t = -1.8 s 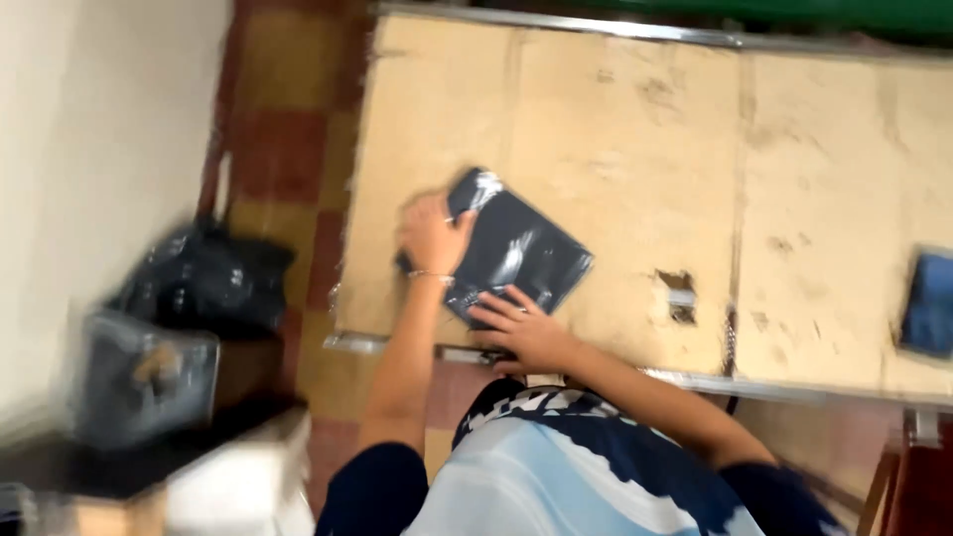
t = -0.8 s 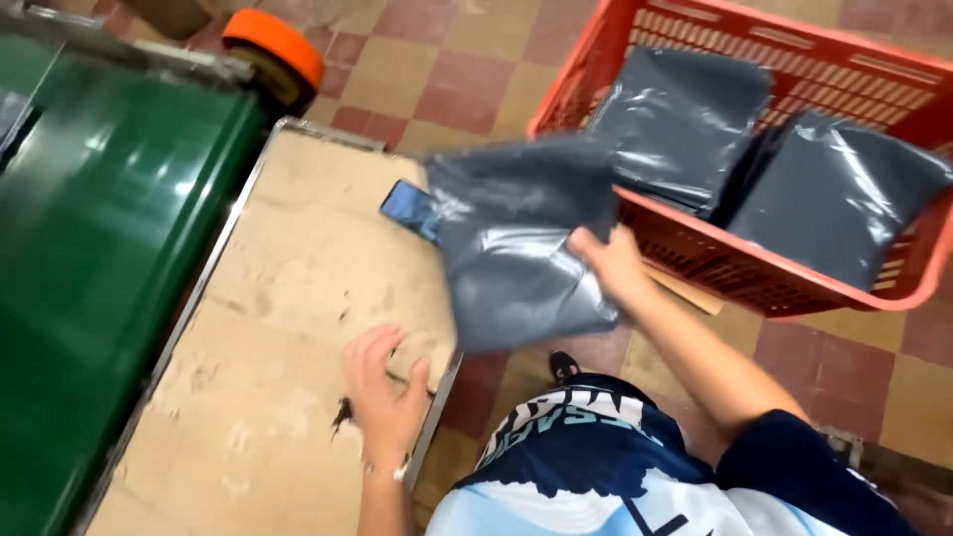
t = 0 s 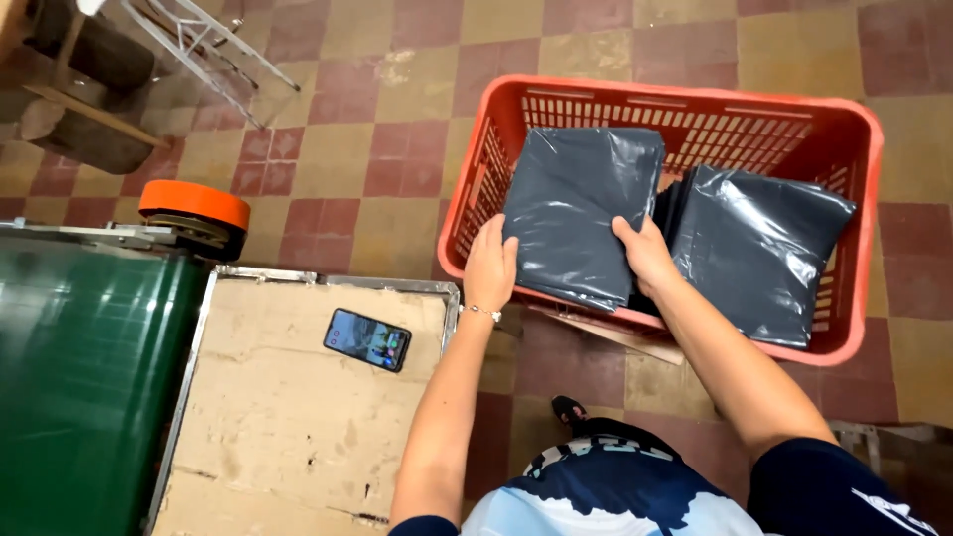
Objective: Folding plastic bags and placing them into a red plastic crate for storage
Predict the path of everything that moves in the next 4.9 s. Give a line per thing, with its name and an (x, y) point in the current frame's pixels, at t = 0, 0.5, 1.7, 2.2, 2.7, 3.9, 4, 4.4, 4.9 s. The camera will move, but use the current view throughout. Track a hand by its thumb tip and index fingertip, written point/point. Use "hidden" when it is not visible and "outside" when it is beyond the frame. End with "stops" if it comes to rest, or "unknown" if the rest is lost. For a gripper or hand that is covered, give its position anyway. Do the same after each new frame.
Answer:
folded black plastic bag bundle: (584, 216) (582, 220) (497, 235) hidden hidden hidden hidden hidden hidden
black plastic bag: hidden hidden hidden hidden outside outside outside (196, 428) (196, 428)
left hand: (512, 237)/(501, 215) (550, 259)/(525, 244) unknown
right hand: (613, 213)/(613, 209) (517, 207)/(513, 152) (406, 290)/(402, 273) (330, 517)/(313, 486) (337, 498)/(327, 462) (152, 422)/(172, 431) (164, 432)/(188, 434) outside outside

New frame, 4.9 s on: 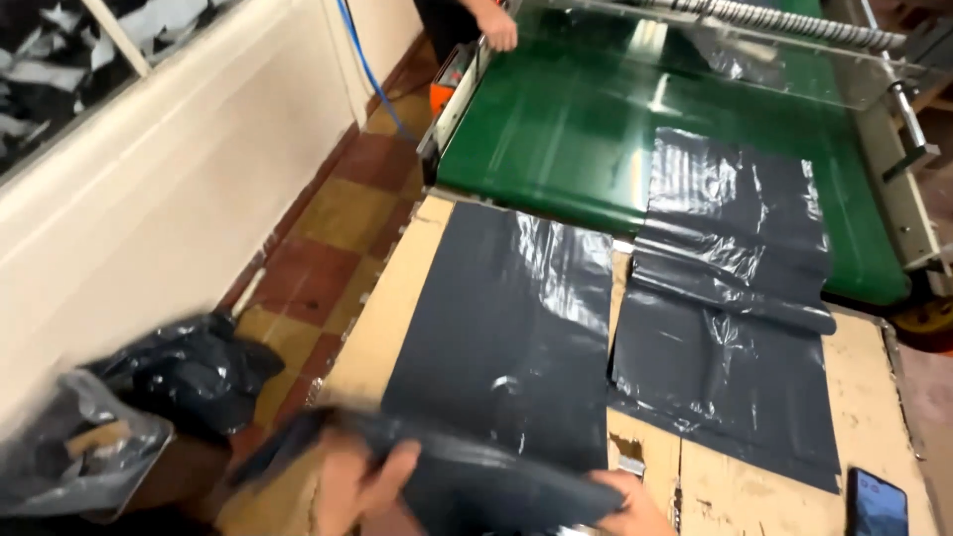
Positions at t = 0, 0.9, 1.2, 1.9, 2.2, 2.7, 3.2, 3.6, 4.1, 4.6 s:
black plastic bag: (503, 365) (511, 335) (519, 329) (512, 354) (526, 309) (508, 389) (515, 400) (520, 406) (528, 433) (533, 427)
left hand: (391, 432)/(422, 409) (424, 378)/(399, 365) (516, 364)/(502, 332) (538, 343)/(532, 331) (454, 283)/(498, 306) (409, 343)/(413, 344) (446, 466)/(443, 437) (438, 473)/(433, 467) (500, 475)/(485, 473) (528, 378)/(523, 384)
right hand: (587, 510)/(584, 480) (595, 371)/(596, 369) (591, 375)/(594, 373) (569, 282)/(579, 265) (570, 262)/(577, 247) (595, 445)/(592, 442) (572, 489)/(567, 451) (476, 495)/(477, 451) (475, 500)/(471, 471) (450, 507)/(463, 447)

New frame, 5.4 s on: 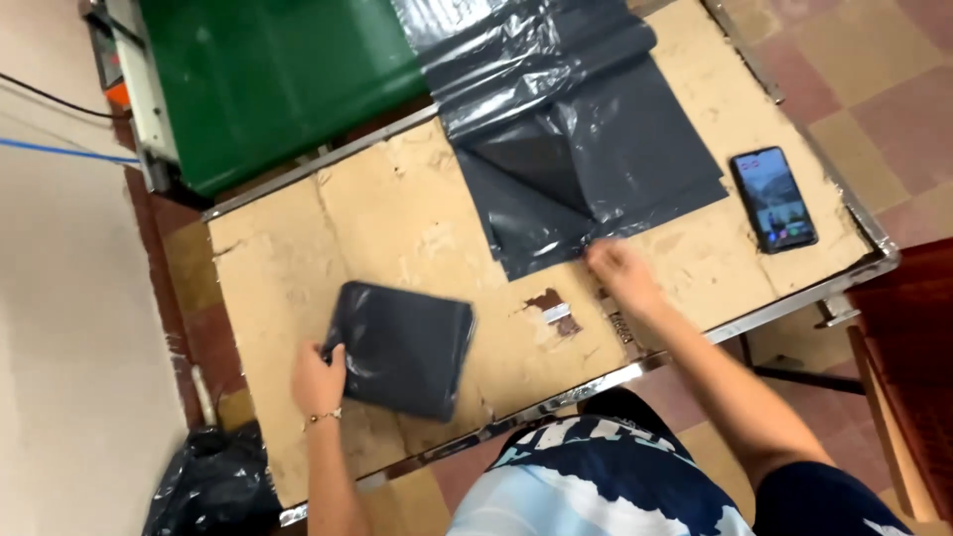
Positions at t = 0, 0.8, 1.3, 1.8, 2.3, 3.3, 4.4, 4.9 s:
black plastic bag: (399, 350) (380, 355) stops
black plastic bag: (558, 112) (583, 55) (643, 171) (590, 159) (548, 135) (558, 130) (556, 221) (566, 231)
left hand: (352, 342)/(331, 339) (559, 267)/(542, 219) (557, 371)/(557, 363) (501, 273)/(519, 252) (454, 180)/(438, 181) (473, 165)/(505, 155) (479, 287)/(487, 271) (512, 313)/(508, 309)
right hand: (589, 256)/(584, 256) (656, 129)/(666, 116) (857, 247)/(849, 237) (847, 160)/(839, 153) (588, 75)/(614, 50) (623, 84)/(627, 65) (688, 216)/(680, 195) (694, 258)/(681, 236)

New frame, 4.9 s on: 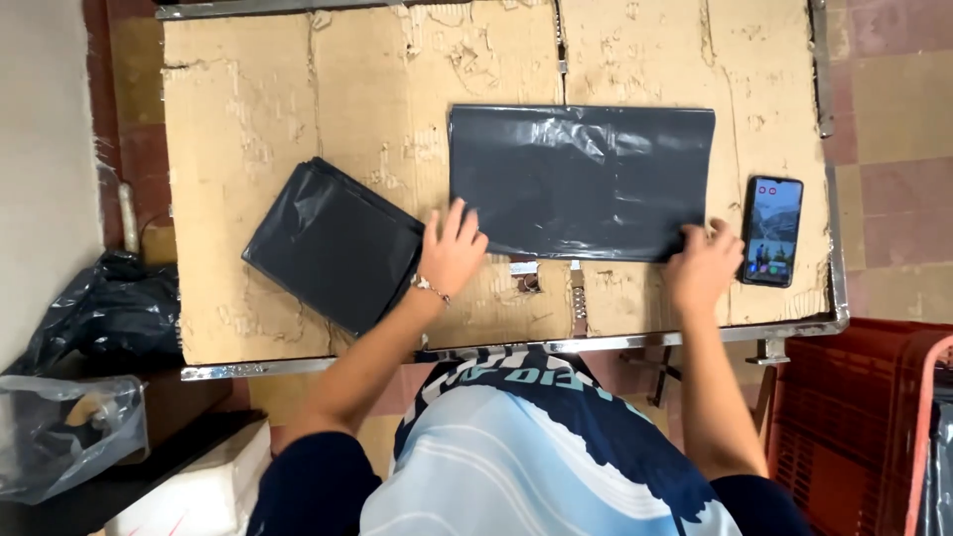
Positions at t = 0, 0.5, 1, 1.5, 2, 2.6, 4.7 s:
black plastic bag: (335, 246) (335, 246) (335, 246) (335, 246) (358, 231) (398, 286) hidden
black plastic bag: (581, 182) (631, 225) (664, 209) (490, 219) (357, 221) (400, 278) hidden
left hand: (482, 244)/(478, 238) (613, 213)/(603, 220) (620, 172)/(602, 145) (396, 238)/(363, 225) (306, 191)/(276, 182) (397, 251)/(388, 216) (445, 380)/(438, 393)
right hand: (679, 254)/(678, 228) (595, 304)/(588, 285) (682, 259)/(667, 262) (514, 236)/(518, 216) (397, 244)/(407, 237) (431, 274)/(440, 209) unknown

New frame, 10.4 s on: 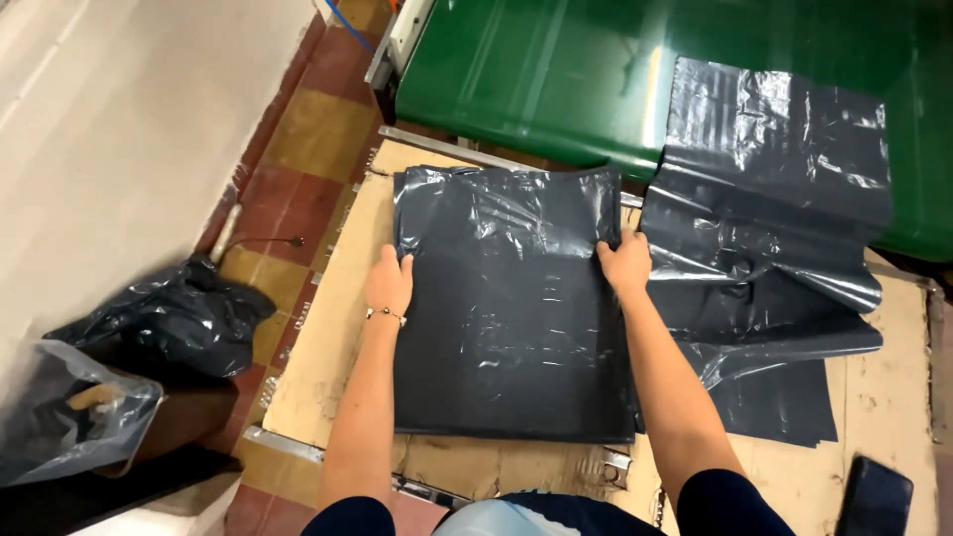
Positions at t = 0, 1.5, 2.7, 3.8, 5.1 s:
black plastic bag: (511, 302) (514, 379) (511, 380) (449, 398) (449, 398)
black plastic bag: (767, 250) (767, 250) (767, 250) (767, 250) (756, 431)
left hand: (409, 257)/(395, 259) (415, 310)/(398, 296) (423, 441)/(417, 436) (579, 360)/(551, 330) (546, 478)/(582, 463)
right hand: (600, 245)/(617, 241) (643, 426)/(622, 415) (453, 457)/(461, 405) (826, 353)/(846, 356) outside/(834, 526)

